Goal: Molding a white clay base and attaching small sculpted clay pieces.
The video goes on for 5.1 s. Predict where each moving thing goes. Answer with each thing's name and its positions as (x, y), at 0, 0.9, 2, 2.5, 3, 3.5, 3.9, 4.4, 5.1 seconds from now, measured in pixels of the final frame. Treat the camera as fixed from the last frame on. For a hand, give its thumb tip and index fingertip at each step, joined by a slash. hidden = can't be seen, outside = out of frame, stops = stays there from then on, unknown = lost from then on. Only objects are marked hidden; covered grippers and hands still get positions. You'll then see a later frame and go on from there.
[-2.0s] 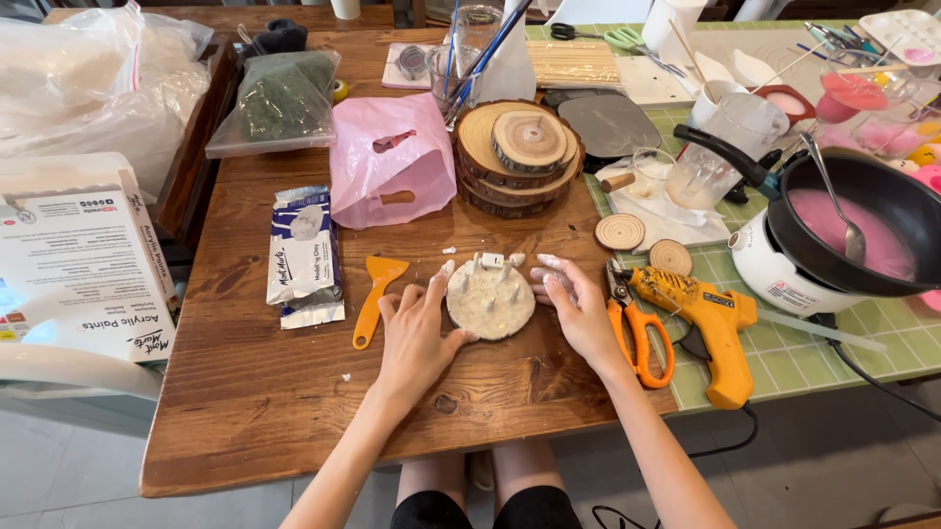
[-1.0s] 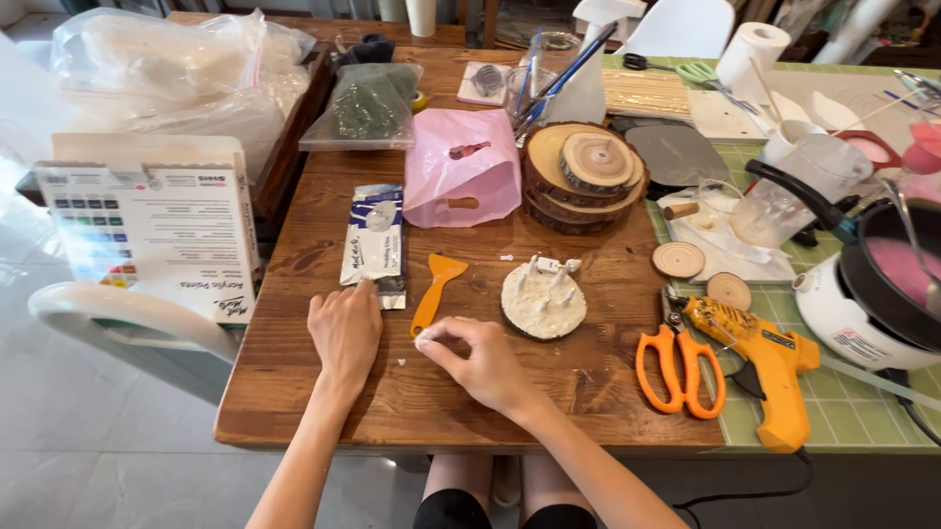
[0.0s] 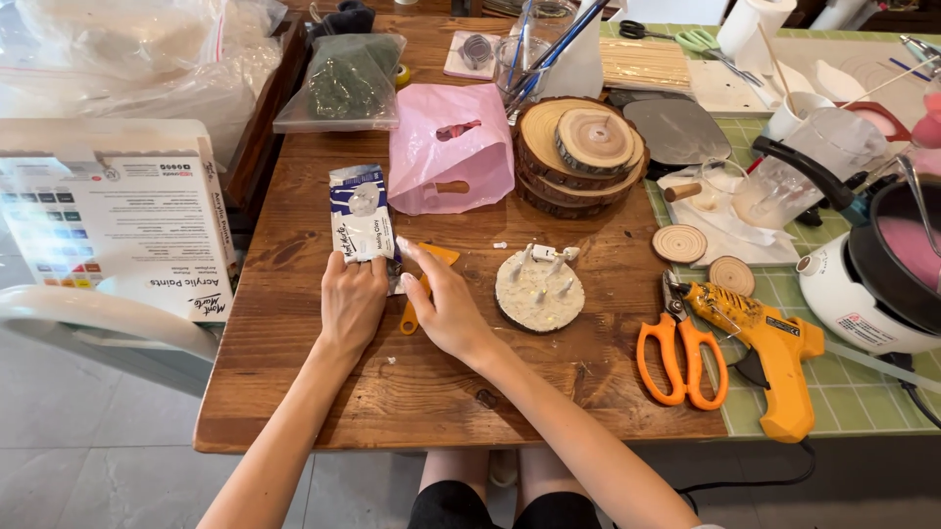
small lump of white clay: hidden hidden (359, 255) (504, 187) (503, 197) (528, 208) (526, 207) (532, 201) (600, 180)
left hand: (374, 267)/(375, 263) (367, 270)/(370, 268) (363, 256)/(372, 259) (509, 177)/(498, 168) (506, 206)/(513, 187) (525, 224)/(532, 202) (519, 213)/(529, 185) (525, 214)/(535, 194) (528, 250)/(531, 245)
right hand: (406, 278)/(408, 241) (404, 277)/(408, 213) (387, 284)/(391, 228) (512, 200)/(505, 188) (524, 202)/(491, 201) (535, 215)/(525, 221) (534, 209)/(520, 213) (543, 202)/(527, 208) (618, 176)/(595, 182)

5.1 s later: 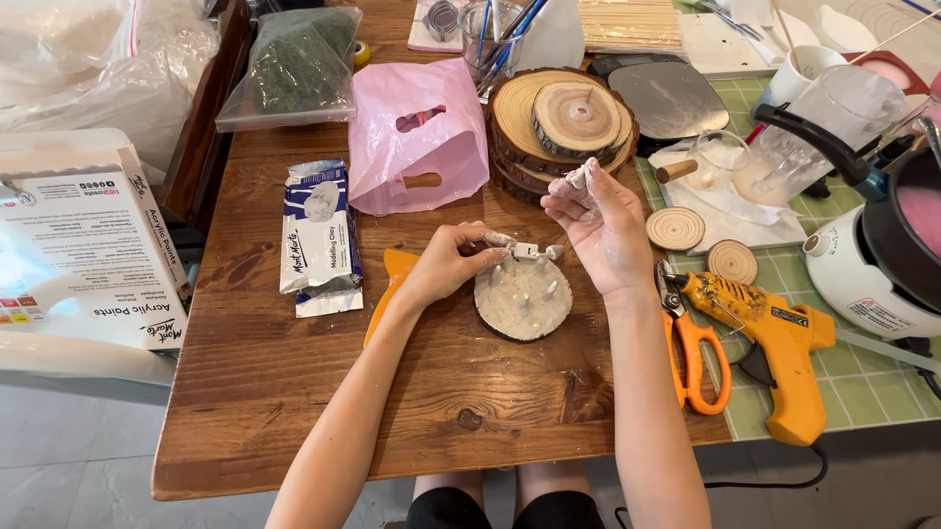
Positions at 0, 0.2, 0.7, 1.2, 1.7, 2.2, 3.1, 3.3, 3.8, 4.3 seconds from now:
small lump of white clay: (579, 178) (577, 180) (583, 179) (582, 181) (580, 182) (499, 218) stops
left hand: (505, 256)/(509, 248) (507, 253)/(513, 247) (504, 256)/(511, 246) (510, 253)/(510, 251) (507, 258)/(514, 248) (495, 221)/(501, 210) (490, 219)/(500, 212) (482, 220)/(494, 220) (473, 221)/(486, 217) (481, 228)/(488, 208)
right hand: (600, 172)/(574, 180) (596, 174)/(573, 182) (607, 171)/(578, 184) (604, 173)/(577, 183) (599, 179)/(579, 184) (509, 227)/(506, 189) (509, 225)/(505, 183) (502, 237)/(490, 209) (504, 232)/(497, 213) (510, 227)/(500, 219)

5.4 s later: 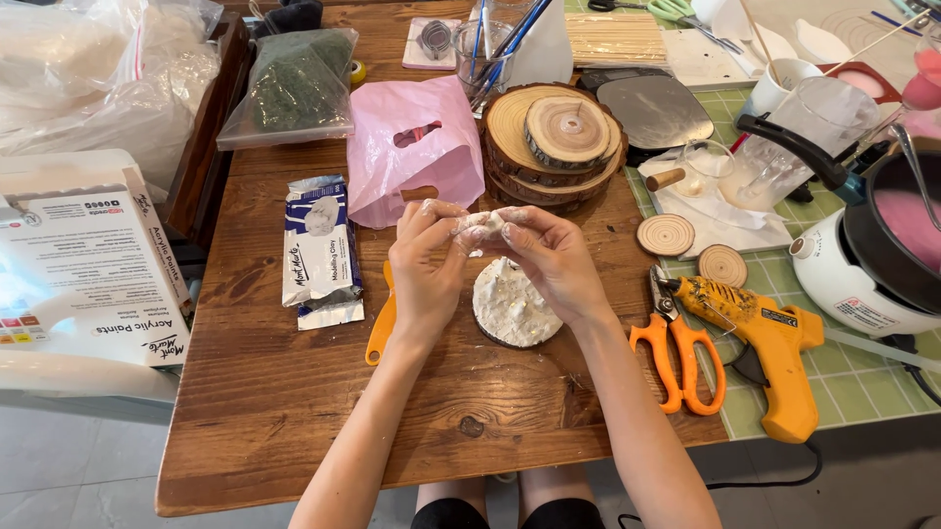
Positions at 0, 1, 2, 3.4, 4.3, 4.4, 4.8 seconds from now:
left hand: (471, 234)/(468, 221) (482, 239)/(484, 207) (482, 249)/(479, 235) (474, 249)/(484, 217) (476, 245)/(483, 231) (477, 244)/(483, 228) (480, 244)/(484, 212)
right hand: (510, 230)/(494, 215) (507, 238)/(489, 234) (512, 237)/(485, 243) (519, 233)/(491, 235) (503, 249)/(487, 246) (511, 243)/(488, 242) (513, 234)/(488, 233)

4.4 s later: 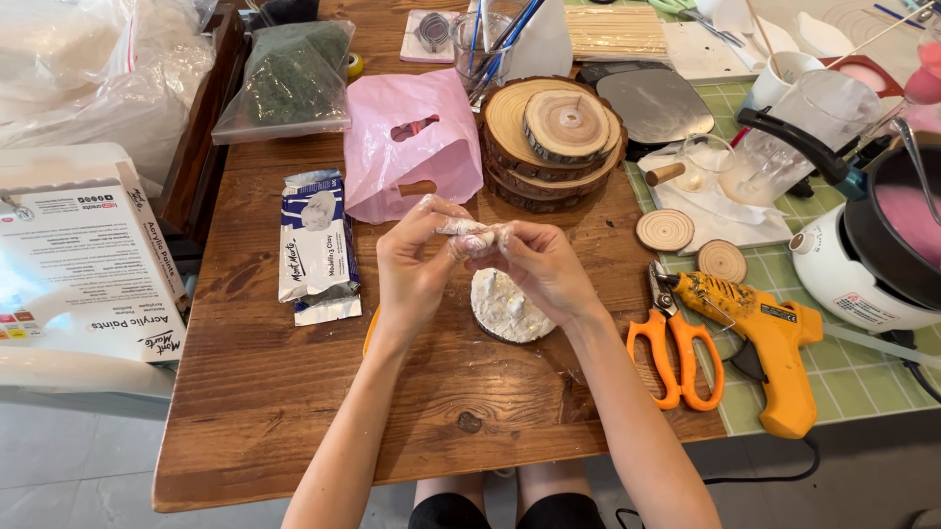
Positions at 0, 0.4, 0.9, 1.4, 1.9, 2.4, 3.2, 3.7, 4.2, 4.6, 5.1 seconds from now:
right hand: (507, 240)/(485, 240) (509, 231)/(485, 230) (495, 245)/(483, 224) (491, 246)/(479, 229) (494, 246)/(485, 227) (501, 241)/(489, 211) (496, 245)/(488, 231) (485, 242)/(483, 223) (502, 224)/(490, 227) (494, 229)/(482, 225) (502, 235)/(488, 231)

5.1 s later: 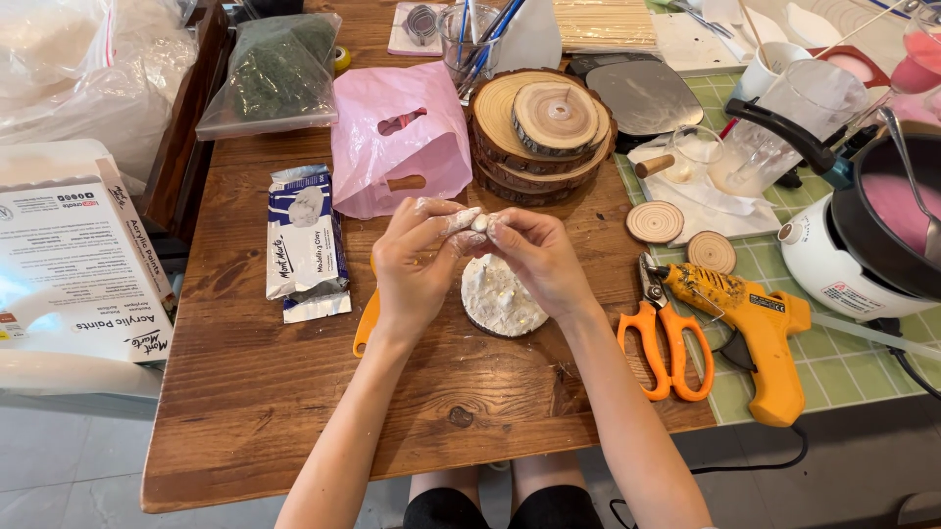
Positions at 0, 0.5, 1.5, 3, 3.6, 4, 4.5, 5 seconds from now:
small lump of white clay: (479, 223) (488, 221) (485, 228) (490, 238) stops
left hand: (464, 235)/(470, 209) (469, 236)/(464, 211) (476, 227)/(484, 214) (479, 235)/(481, 209) (481, 250)/(479, 238) stops
right hand: (497, 229)/(484, 225) (507, 224)/(493, 221) (540, 205)/(529, 197) (503, 245)/(504, 232) (502, 246)/(501, 234) (504, 249)/(505, 234) (505, 247)/(501, 234) (502, 237)/(498, 224)

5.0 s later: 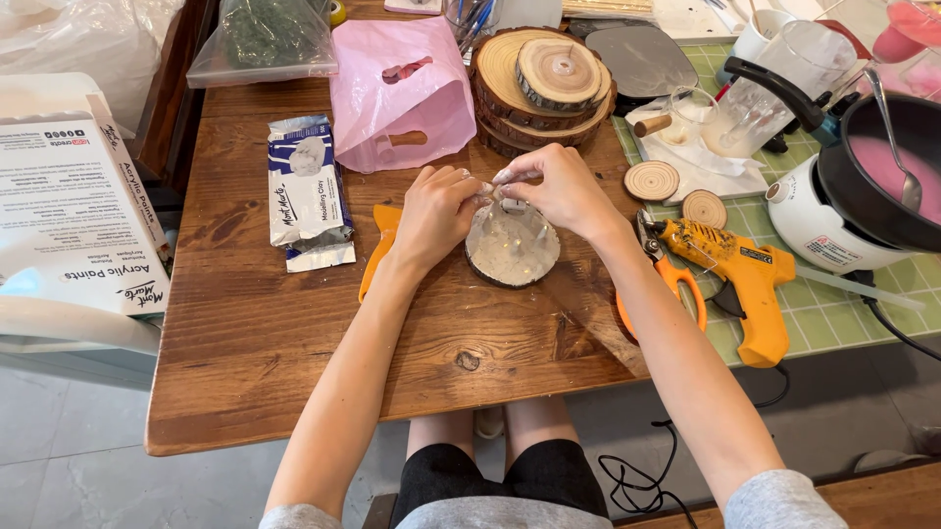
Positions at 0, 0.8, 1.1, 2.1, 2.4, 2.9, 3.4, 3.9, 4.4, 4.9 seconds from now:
left hand: (477, 200)/(480, 194) (493, 203)/(488, 193) (493, 203)/(488, 193) (484, 213)/(495, 198) (482, 204)/(492, 194) (480, 199)/(482, 195) (483, 198)/(483, 189) (488, 193)/(488, 190) (491, 192)/(492, 186) (495, 209)/(490, 196)

